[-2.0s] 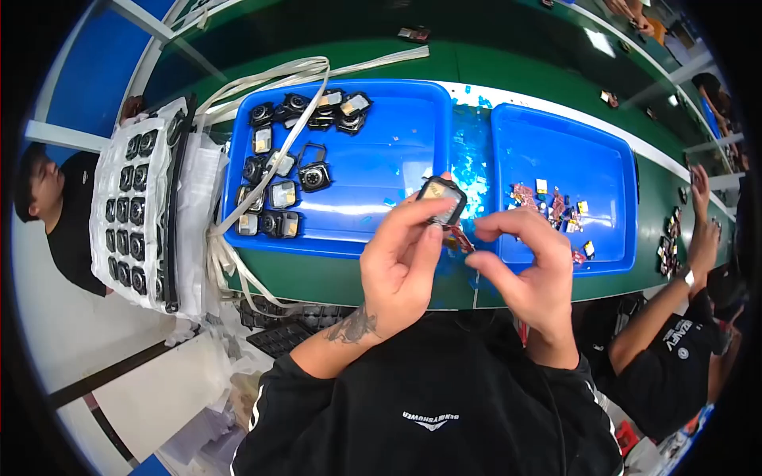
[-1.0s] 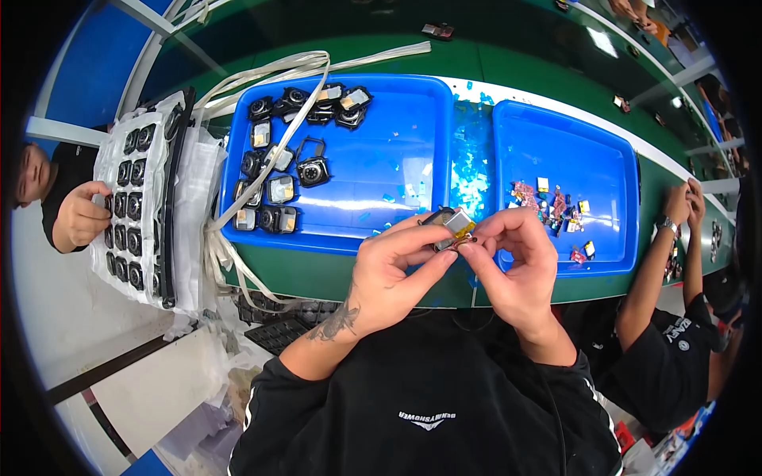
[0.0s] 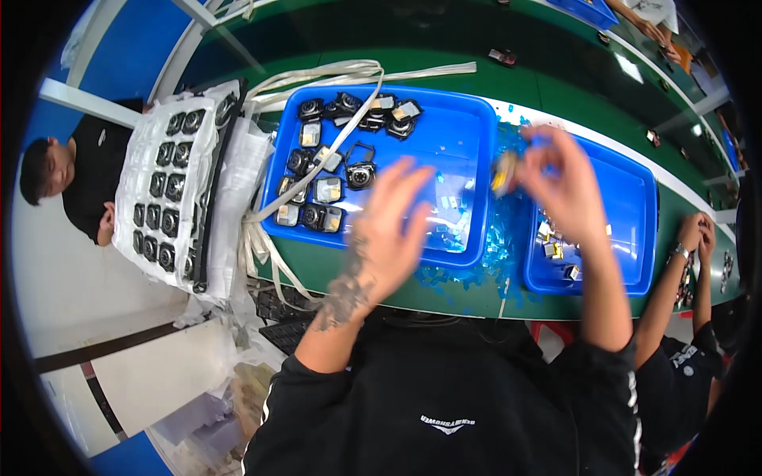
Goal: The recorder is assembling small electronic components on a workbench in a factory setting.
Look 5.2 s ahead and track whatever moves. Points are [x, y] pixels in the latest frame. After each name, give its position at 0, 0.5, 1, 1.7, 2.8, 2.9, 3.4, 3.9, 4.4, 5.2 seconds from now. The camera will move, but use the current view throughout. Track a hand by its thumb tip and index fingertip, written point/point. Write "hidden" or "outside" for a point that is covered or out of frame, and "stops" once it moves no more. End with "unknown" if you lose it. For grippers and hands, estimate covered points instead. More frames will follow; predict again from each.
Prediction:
black watch case: [508, 170] [611, 106] stops
red circuit board with battery: [504, 176] [610, 102] stops
black watch case: [360, 176] [368, 164] [480, 210] [495, 252] [461, 220] [471, 229] [490, 243] [494, 219] [501, 223] [490, 225]
red circuit board with battery: hidden hidden [575, 221] [540, 251] [516, 211] [512, 219] [523, 268] [500, 243] [500, 249] [511, 246]
left hand: [424, 208]/[425, 168] [363, 176]/[359, 146] [466, 216]/[470, 186] [512, 255]/[516, 243] [476, 214]/[476, 214] [488, 229]/[491, 229] [488, 246]/[503, 206] [477, 241]/[489, 193] [480, 247]/[496, 205] [482, 247]/[503, 230]
right hand: [522, 171]/[523, 136] [575, 104]/[578, 91] [563, 227]/[567, 220] [527, 243]/[538, 233] [522, 223]/[511, 202] [512, 221]/[503, 209] [541, 252]/[540, 245] [503, 237]/[504, 226] [499, 238]/[508, 235] [518, 248]/[518, 240]

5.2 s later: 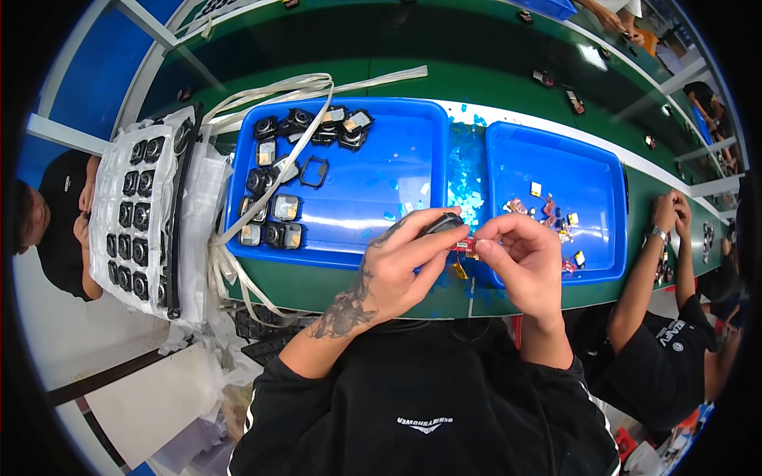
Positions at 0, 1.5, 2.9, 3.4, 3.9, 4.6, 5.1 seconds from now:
black watch case: [442, 226] [488, 92] [569, 92] stops
red circuit board with battery: [464, 246] [481, 94] [566, 88] stops
black watch case: [356, 121] [356, 121] [438, 207] [474, 224] [431, 218] [450, 203] [477, 208]
red circuit board with battery: hidden hidden [525, 217] [508, 233] [468, 213] [450, 237] [479, 240]
left hand: [443, 248]/[462, 228] [380, 160]/[384, 128] [438, 229]/[447, 210] [491, 250]/[496, 236] [453, 224]/[457, 218] [447, 212]/[441, 174] [468, 224]/[474, 195]
right hand: [479, 245]/[478, 238] [494, 96]/[502, 80] [536, 225]/[543, 222] [516, 238]/[521, 233] [507, 225]/[502, 209] [466, 229]/[465, 213] [486, 224]/[492, 220]

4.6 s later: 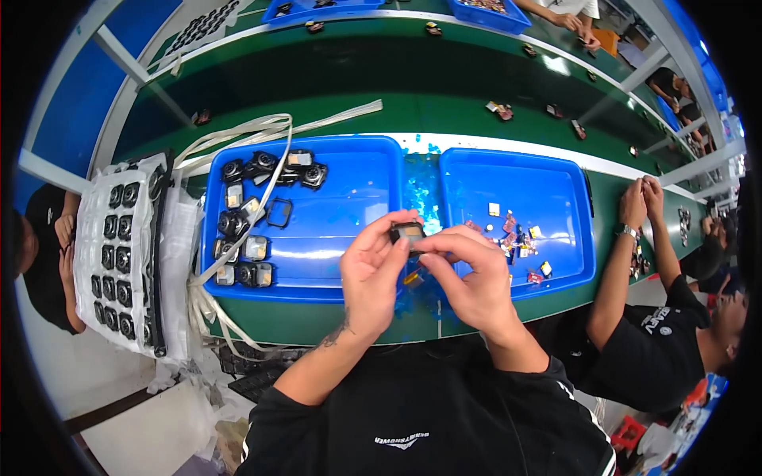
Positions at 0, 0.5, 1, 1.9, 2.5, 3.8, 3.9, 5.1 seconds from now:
black watch case: [407, 236] [431, 238] [431, 242] [420, 244] [421, 267] [451, 166] [455, 142] [504, 123]
red circuit board with battery: [412, 267] [432, 269] [432, 274] [427, 268] [432, 280] [451, 175] [455, 151] [500, 119]
black watch case: [299, 159] [299, 159] [299, 159] [299, 159] [299, 159] [299, 159] [299, 159] [396, 238]
left hand: [407, 243]/[401, 207] [428, 253]/[433, 224] [428, 263]/[433, 225] [412, 266]/[414, 231] [422, 281]/[431, 266] [377, 225]/[377, 190] [349, 203]/[349, 171] [407, 257]/[417, 240]
right hand: [426, 258]/[423, 242] [446, 251]/[451, 247] [439, 254]/[443, 250] [450, 268]/[450, 259] [444, 279]/[448, 270] [452, 177]/[456, 148] [454, 148]/[459, 124] [480, 247]/[489, 241]

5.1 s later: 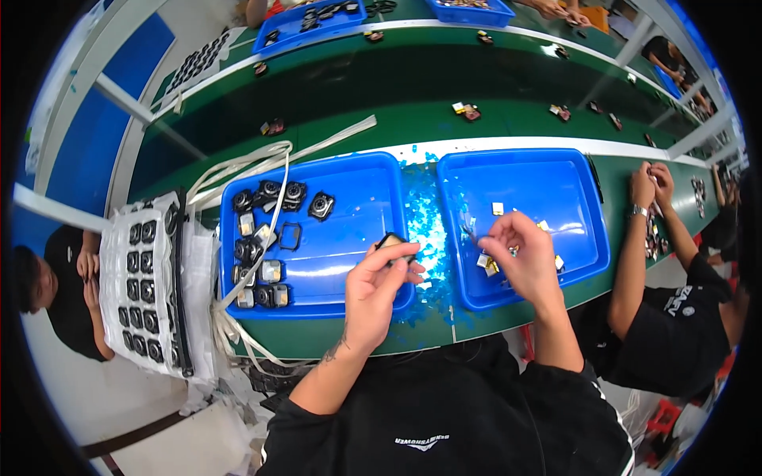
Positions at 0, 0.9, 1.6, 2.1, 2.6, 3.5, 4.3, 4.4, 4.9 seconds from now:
black watch case: [393, 249] [390, 285] [374, 288] [378, 296] [394, 277] [396, 274] [400, 276] [390, 266] [389, 281]
red circuit board with battery: [474, 234] [437, 300] [425, 300] [428, 299] [431, 282] [411, 298] [410, 303] [404, 302] [422, 291]
left hand: [408, 265]/[417, 248] [430, 312]/[428, 301] [419, 308]/[415, 298] [421, 309]/[418, 300] [424, 289]/[425, 277] [405, 293]/[403, 257] [402, 287]/[406, 258] [395, 278]/[401, 252] [407, 297]/[413, 275]
right hand: [483, 247]/[492, 240] [442, 290]/[442, 290] [436, 289]/[432, 296] [432, 269]/[435, 270] [434, 278]/[434, 273] [418, 282]/[419, 276] [414, 285]/[431, 272] [409, 294]/[421, 276] [428, 288]/[428, 274]

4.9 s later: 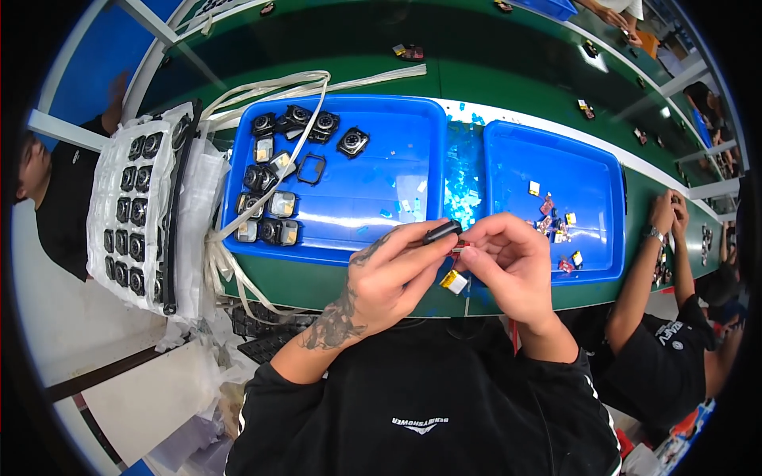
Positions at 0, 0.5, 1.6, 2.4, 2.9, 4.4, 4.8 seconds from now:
black watch case: [439, 233] [438, 236] [451, 239] [442, 236] [476, 136] [584, 103] [584, 103]
red circuit board with battery: [457, 253] [452, 255] [460, 244] [443, 237] [468, 144] [582, 98] [582, 98]
black watch case: [352, 143] [352, 143] [352, 143] [352, 143] [352, 143] [453, 204] [505, 205]
red circuit board with battery: hidden hidden hidden hidden hidden [567, 218] [532, 236]
left hand: [438, 258]/[452, 235] [429, 258]/[444, 241] [442, 262]/[446, 250] [439, 256]/[426, 203] [389, 183]/[383, 143] [458, 223]/[470, 205] [522, 242]/[519, 230]
right hand: [465, 252]/[468, 236] [458, 254]/[461, 246] [462, 260]/[471, 248] [454, 253]/[468, 217] [484, 144]/[491, 111] [574, 213]/[576, 206] [537, 228]/[540, 221]

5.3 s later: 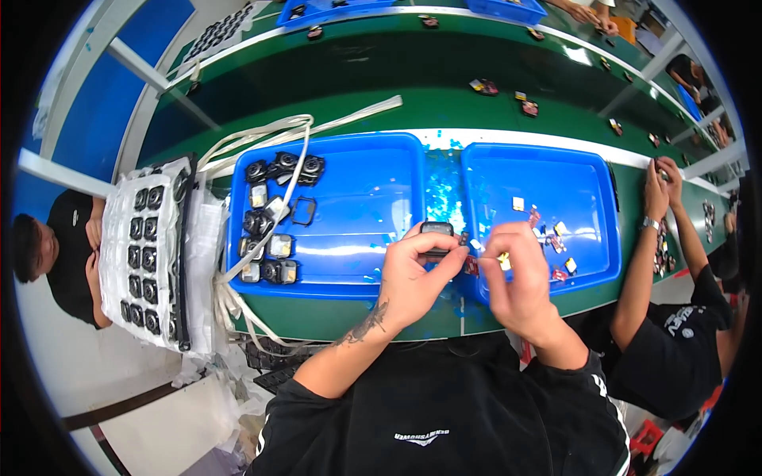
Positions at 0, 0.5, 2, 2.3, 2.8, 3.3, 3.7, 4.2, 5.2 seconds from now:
black watch case: [437, 238] [431, 248] [441, 242] [439, 241] [439, 244] [440, 256] [443, 269] [419, 242] [430, 271]
red circuit board with battery: [472, 262] [459, 277] [438, 275] [441, 269] [438, 280] [436, 291] [428, 300] [438, 262] [446, 278]
left hand: [463, 252]/[461, 248] [446, 262]/[451, 253] [434, 262]/[435, 227] [434, 263]/[436, 228] [432, 268]/[435, 233] [430, 278]/[433, 244] [426, 286]/[432, 252] [414, 257]/[397, 217] [427, 291]/[435, 272]
right hand: [486, 252]/[490, 251] [461, 253]/[462, 241] [449, 254]/[453, 245] [446, 255]/[449, 250] [445, 256]/[448, 250] [446, 271]/[465, 270] [441, 279]/[458, 252] [443, 281]/[451, 248] [451, 281]/[451, 258]

